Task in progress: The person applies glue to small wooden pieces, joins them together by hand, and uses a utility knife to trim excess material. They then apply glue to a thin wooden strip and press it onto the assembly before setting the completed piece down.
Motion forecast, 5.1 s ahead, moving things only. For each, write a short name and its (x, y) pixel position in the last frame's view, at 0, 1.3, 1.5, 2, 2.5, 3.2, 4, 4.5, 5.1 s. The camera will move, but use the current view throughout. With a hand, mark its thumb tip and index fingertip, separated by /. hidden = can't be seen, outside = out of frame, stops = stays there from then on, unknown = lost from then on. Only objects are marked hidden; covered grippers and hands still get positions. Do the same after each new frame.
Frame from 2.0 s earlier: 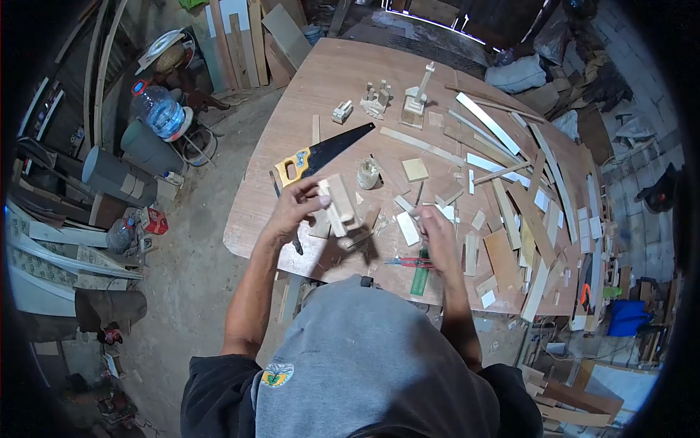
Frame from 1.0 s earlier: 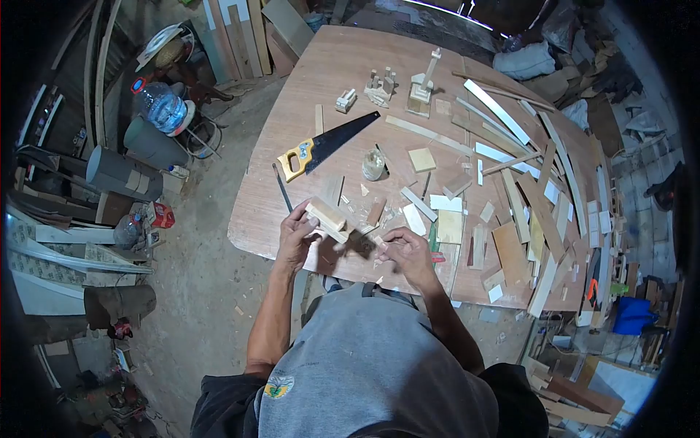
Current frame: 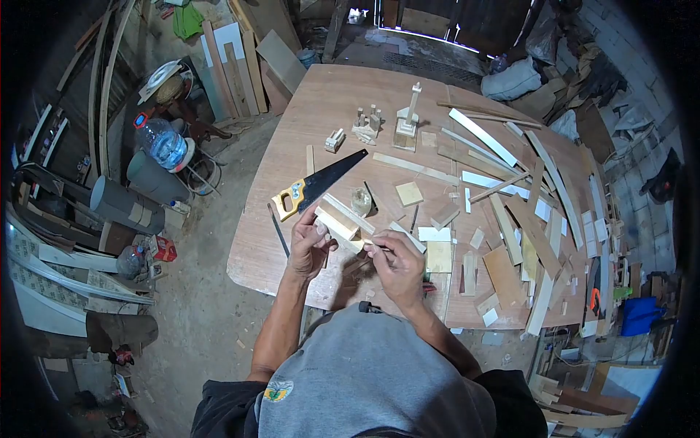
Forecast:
wooden model assembly: (343, 222) (346, 221) (347, 220) (348, 222) (353, 226) (348, 239) (311, 238) (305, 238) (294, 235)
small wooden block: (366, 242) (367, 243) (366, 245) (369, 246) (374, 249) hidden hidden hidden (345, 262)
left hand: (325, 227)/(326, 200) (327, 228)/(327, 197) (325, 228)/(327, 197) (329, 231)/(327, 197) (340, 241)/(334, 201) (344, 258)/(344, 225) (303, 254)/(301, 224) (294, 251)/(292, 221) (289, 240)/(284, 221)
right hand: (376, 247)/(375, 237) (377, 257)/(370, 243) (380, 255)/(380, 244) (380, 253)/(385, 243) (379, 253)/(384, 245) (367, 253)/(367, 248) (330, 252)/(332, 246) (322, 252)/(324, 246) (349, 267)/(351, 256)

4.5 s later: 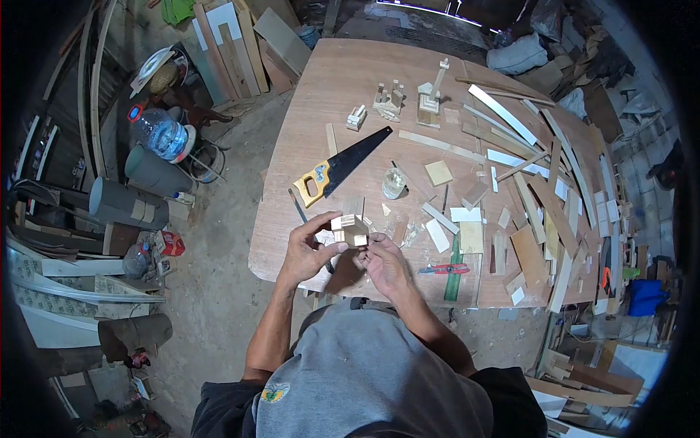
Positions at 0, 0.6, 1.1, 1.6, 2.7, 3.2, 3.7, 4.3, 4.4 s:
wooden model assembly: (350, 230) (330, 224) (350, 219) stops
small wooden block: hidden (389, 251) (432, 270) (405, 236) (363, 227) (371, 218) (328, 251) (403, 257) (403, 254)
thin glue applicator stick: hidden hidden hidden hidden hidden hidden (448, 173) (480, 241) (480, 241)
left hand: (344, 247)/(339, 213) (328, 232)/(321, 211) (346, 226)/(347, 209) (359, 235)/(358, 231) (359, 232)/(356, 220) (379, 227)/(369, 210) (327, 248)/(320, 242) (410, 263)/(393, 252) (410, 261)/(392, 250)
right hand: (370, 244)/(371, 237) (394, 256)/(394, 244) (436, 274)/(434, 266) (407, 242)/(407, 234) (400, 176)/(400, 172) (405, 172)/(406, 168) (470, 179)/(467, 177) (498, 242)/(493, 242) unknown

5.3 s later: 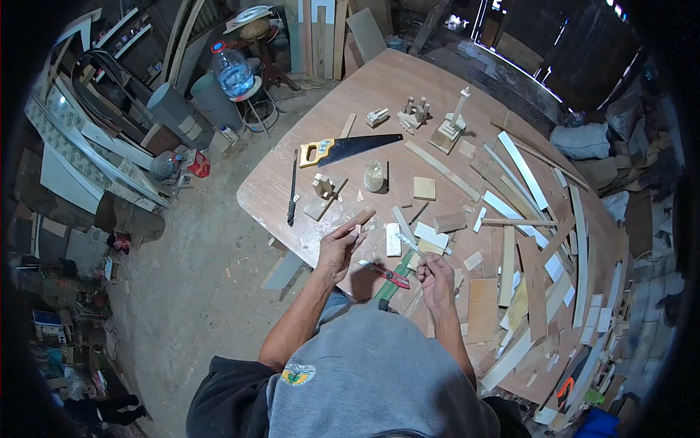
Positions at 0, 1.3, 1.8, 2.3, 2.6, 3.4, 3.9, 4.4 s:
small wooden block: (358, 229) (373, 249) (377, 248) (381, 252) (380, 253) (376, 255) stops
thin glue applicator stick: (411, 245) (403, 254) (404, 259) stops
left hand: (356, 232)/(356, 220) (370, 252)/(371, 242) (370, 253)/(374, 244) (373, 256)/(377, 246) (374, 255)/(376, 245) (368, 256)/(371, 247) stops
right hand: (430, 257)/(427, 257) (426, 267)/(423, 264) (429, 273)/(425, 265) (421, 278)/(422, 269) stops

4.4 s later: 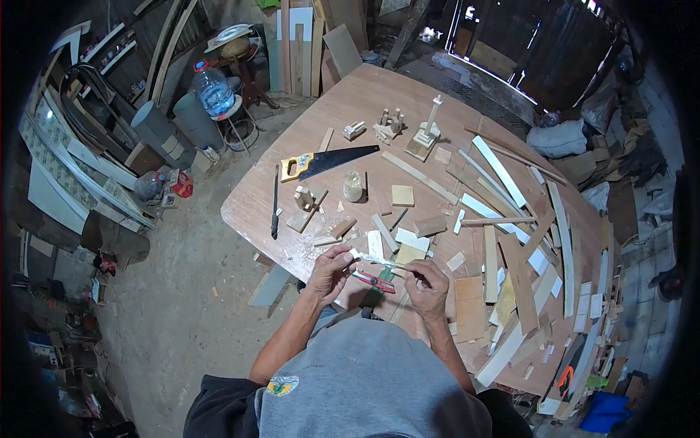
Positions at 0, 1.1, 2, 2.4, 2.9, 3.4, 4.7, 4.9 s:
wooden model assembly: (304, 198) (304, 198) (304, 198) (304, 198) (304, 198) (304, 198) (293, 172) (294, 173)
small wooden block: (354, 253) (334, 251) (279, 206) (267, 209) (289, 220) hidden (313, 179) (308, 178)
thin glue applicator stick: (382, 261) (359, 250) (348, 174) (350, 177) hidden hidden hidden hidden
left hand: (348, 256)/(350, 247) (329, 253)/(331, 244) (272, 206)/(277, 202) (263, 208)/(268, 206) (288, 217)/(290, 217) (298, 218)/(302, 221) (280, 177)/(289, 163) (280, 178)/(294, 162)
right hand: (408, 275)/(407, 266) (385, 262)/(384, 255) (363, 181)/(362, 175) (354, 181)/(353, 178) (293, 229)/(287, 213) (306, 229)/(304, 218) (313, 186)/(318, 179) (310, 185)/(314, 177)

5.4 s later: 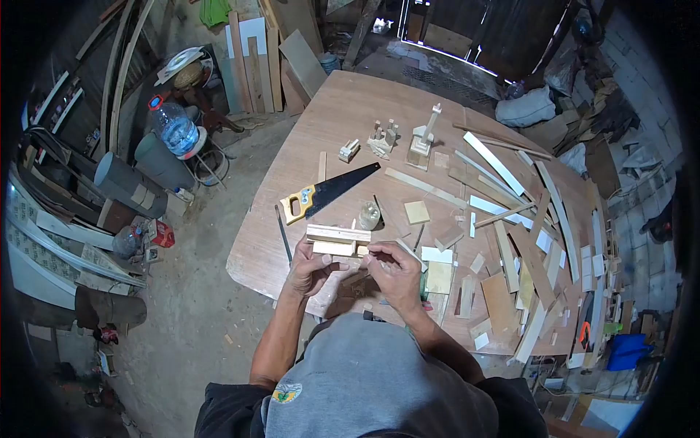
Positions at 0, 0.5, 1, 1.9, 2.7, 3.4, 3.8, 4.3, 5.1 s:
wooden model assembly: (337, 241) (333, 244) (335, 246) (350, 250) (351, 253) (353, 253) (352, 253) (337, 247) (365, 257)
small wooden block: (362, 251) (356, 258) (354, 263) (359, 273) (360, 276) (359, 276) (360, 275) hidden hidden
left hand: (331, 257)/(334, 226) (323, 260)/(328, 232) (321, 261)/(331, 237) (332, 260)/(345, 244) (334, 260)/(350, 244) (336, 260)/(351, 242) (336, 260)/(351, 242) (318, 256)/(339, 235) (350, 277)/(351, 241)
right hand: (367, 260)/(370, 248) (361, 272)/(359, 259) (359, 281)/(355, 263) (371, 282)/(362, 271) (372, 287)/(363, 274) (373, 289)/(361, 278) (373, 286)/(363, 276) (380, 289)/(373, 271) (392, 285)/(396, 276)

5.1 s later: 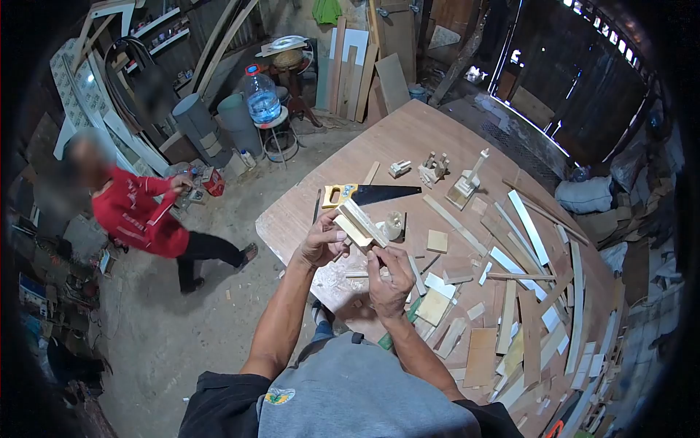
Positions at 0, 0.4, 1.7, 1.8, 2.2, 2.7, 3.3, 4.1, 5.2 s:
wooden model assembly: (360, 226) (377, 232) (329, 227) (324, 222) (309, 187) (329, 194) (346, 222) (345, 224) (335, 213)
left hand: (341, 234)/(356, 211) (359, 241)/(371, 215) (306, 226)/(341, 207) (301, 222)/(336, 203) (292, 184)/(321, 174) (322, 193)/(333, 186) (339, 225)/(347, 215) (339, 228)/(351, 210) (315, 220)/(319, 210)
right hand: (371, 255)/(377, 248) (387, 263)/(393, 255) (404, 297)/(404, 287) (399, 290)/(398, 281) (373, 274)/(375, 267) (366, 282)/(370, 277) (357, 291)/(362, 288) (357, 299)/(362, 296) (371, 296)/(377, 293)

